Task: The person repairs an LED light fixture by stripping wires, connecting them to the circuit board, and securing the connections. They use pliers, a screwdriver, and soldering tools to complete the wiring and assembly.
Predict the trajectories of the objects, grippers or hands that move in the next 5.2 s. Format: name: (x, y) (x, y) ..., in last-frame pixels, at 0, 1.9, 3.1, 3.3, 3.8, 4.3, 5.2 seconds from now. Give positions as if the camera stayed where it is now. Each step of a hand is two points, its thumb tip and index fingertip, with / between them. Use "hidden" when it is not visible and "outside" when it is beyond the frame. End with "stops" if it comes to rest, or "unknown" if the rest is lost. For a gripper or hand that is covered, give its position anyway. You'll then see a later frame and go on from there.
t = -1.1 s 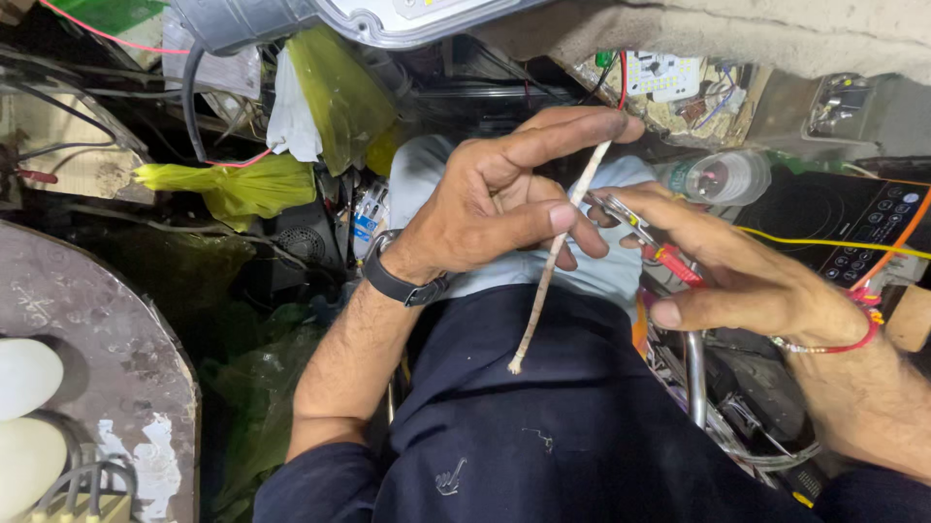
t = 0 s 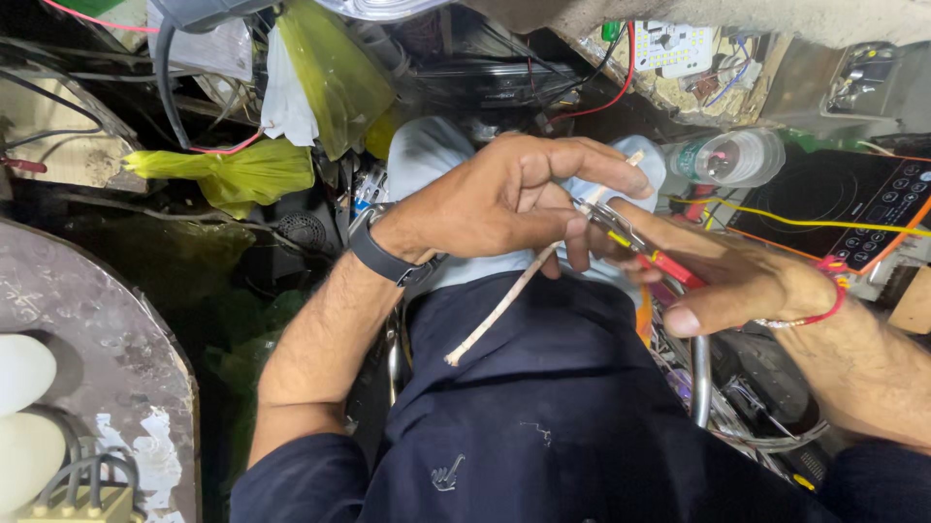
long white insulating sleeve: (512, 295) hidden outside stops
red and yellow wire cutter: (647, 250) outside stops
right hand: (687, 325)/(584, 224) outside outside outside outside outside outside

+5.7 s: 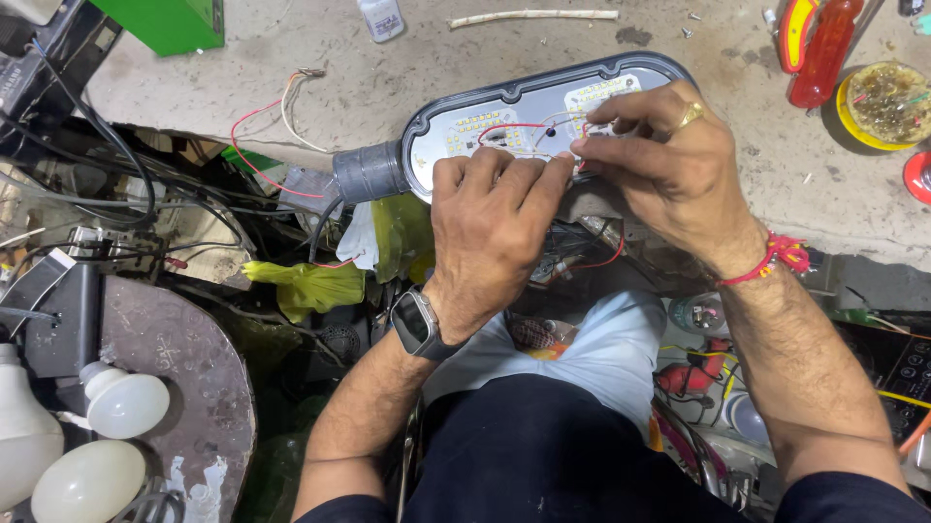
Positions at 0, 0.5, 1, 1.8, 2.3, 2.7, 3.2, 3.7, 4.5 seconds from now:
short white sleeve piece: hidden hidden hidden hidden (623, 75) (603, 113) (597, 117) (656, 131) (601, 172)
left hand: (551, 197)/(563, 153) (548, 202)/(560, 158) (497, 206)/(493, 179) (538, 167)/(556, 143) (556, 182)/(576, 173) (560, 180)/(567, 163) (558, 167)/(557, 135) (539, 188)/(558, 149) (552, 184)/(556, 153)
right hand: (594, 164)/(581, 145) (603, 150)/(602, 128) (628, 203)/(634, 166) (687, 89)/(685, 61) (602, 147)/(602, 108) (603, 158)/(605, 149) (597, 159)/(599, 149) (648, 136)/(663, 127) (622, 178)/(628, 170)

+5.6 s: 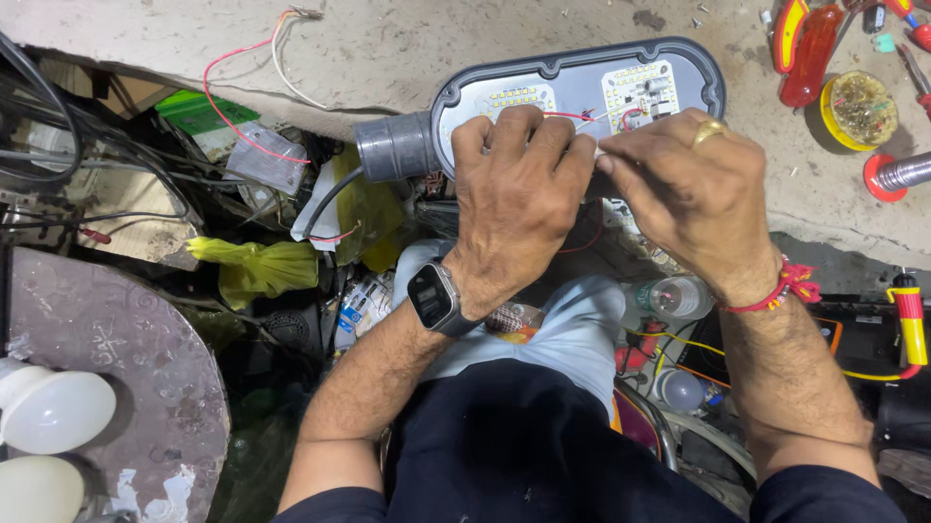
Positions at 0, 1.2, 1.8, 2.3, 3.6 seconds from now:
short white sleeve piece: (599, 151) (720, 140) (684, 117) (691, 125) (708, 260)
red and yellow wire cutter: (788, 32) (788, 32) hidden hidden (699, 333)
left hand: (578, 168)/(586, 130) (624, 174)/(648, 114) (652, 148)/(673, 120) (665, 142)/(658, 134) (679, 275)/(666, 265)
right hand: (606, 161)/(616, 149) (733, 158)/(743, 130) (763, 24)/outside unknown

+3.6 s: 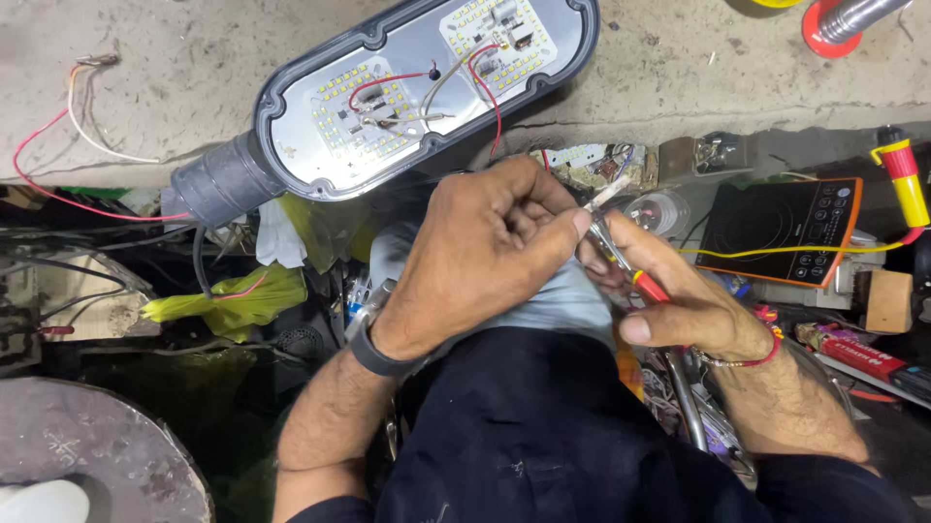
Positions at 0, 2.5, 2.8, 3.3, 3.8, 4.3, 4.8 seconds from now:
short white sleeve piece: (608, 193) hidden (484, 259) (469, 113) (468, 112) (461, 107) (511, 79)
red and yellow wire cutter: (633, 272) outside stops
left hand: (577, 220)/(567, 210) (490, 279)/(496, 271) (471, 259)/(454, 248) (403, 148)/(384, 99) (413, 138)/(404, 99) stops
right hand: (635, 335)/(566, 240) (636, 110)/(664, 57) (483, 267)/(495, 225) (482, 120)/(479, 99) (471, 121)/(468, 102) (468, 110)/(470, 99) (499, 84)/(512, 83)

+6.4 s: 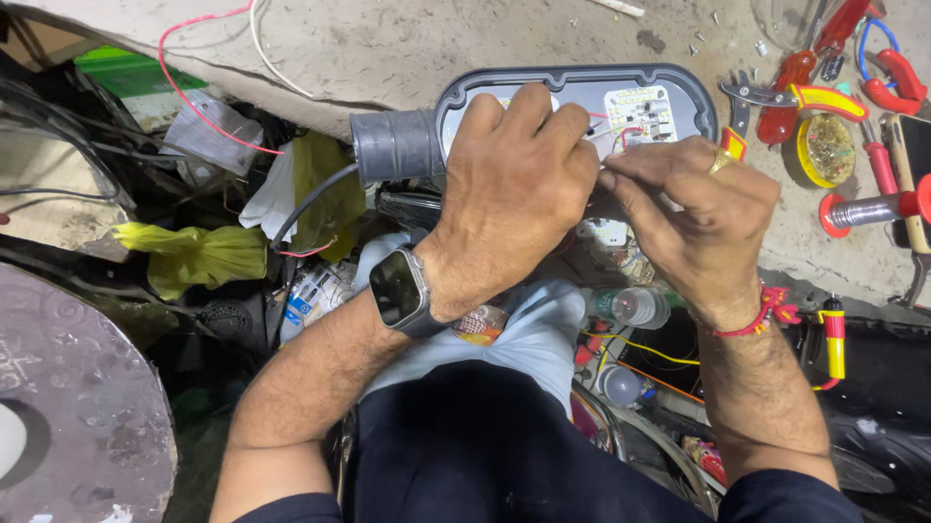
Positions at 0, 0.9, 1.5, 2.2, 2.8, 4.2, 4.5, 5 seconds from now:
grey LED light fixture: (541, 129) (548, 131) (544, 123) (538, 127) (540, 126) (596, 110) (599, 112) (591, 110)
left hand: (573, 172)/(565, 161) (564, 167)/(588, 136) (598, 179)/(611, 149) (577, 182)/(588, 159) (580, 196)/(584, 171) (616, 151)/(612, 153) (626, 152)/(616, 151) (629, 148)/(618, 140)
right hand: (604, 174)/(620, 165) (597, 162)/(600, 146) (621, 170)/(700, 159) (612, 172)/(683, 140) (608, 142)/(620, 139) (762, 135)/(763, 113) (717, 165)/(752, 146) (652, 154)/(666, 153)

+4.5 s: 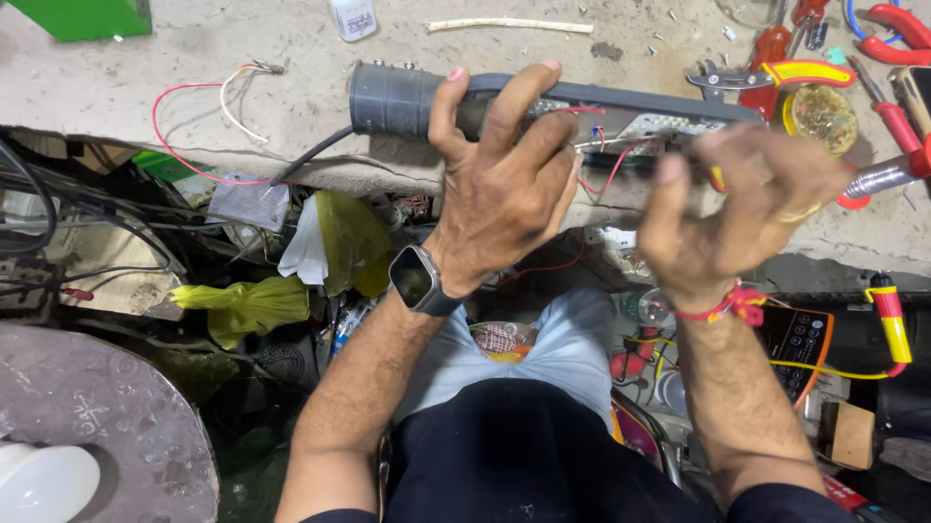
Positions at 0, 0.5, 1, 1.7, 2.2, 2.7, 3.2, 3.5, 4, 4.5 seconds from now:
grey LED light fixture: (560, 119) (555, 115) (554, 120) (543, 114) (544, 114) (546, 113) (540, 110) (538, 108) (540, 107) (545, 103)
left hand: (568, 157)/(560, 157) (571, 153)/(561, 147) (572, 149)/(567, 148) (563, 147)/(564, 141) (561, 147)/(564, 143) (567, 139)/(563, 145) (561, 134)/(561, 135) (565, 133)/(563, 131) stops
right hand: (660, 152)/(688, 129) (606, 151)/(617, 149) (608, 150)/(624, 142) (599, 139)/(611, 119) (600, 137)/(630, 131) (609, 124)/(620, 110) (605, 118)/(609, 107) (597, 127)/(610, 105) (598, 127)/(592, 102) (599, 119)/(609, 119)

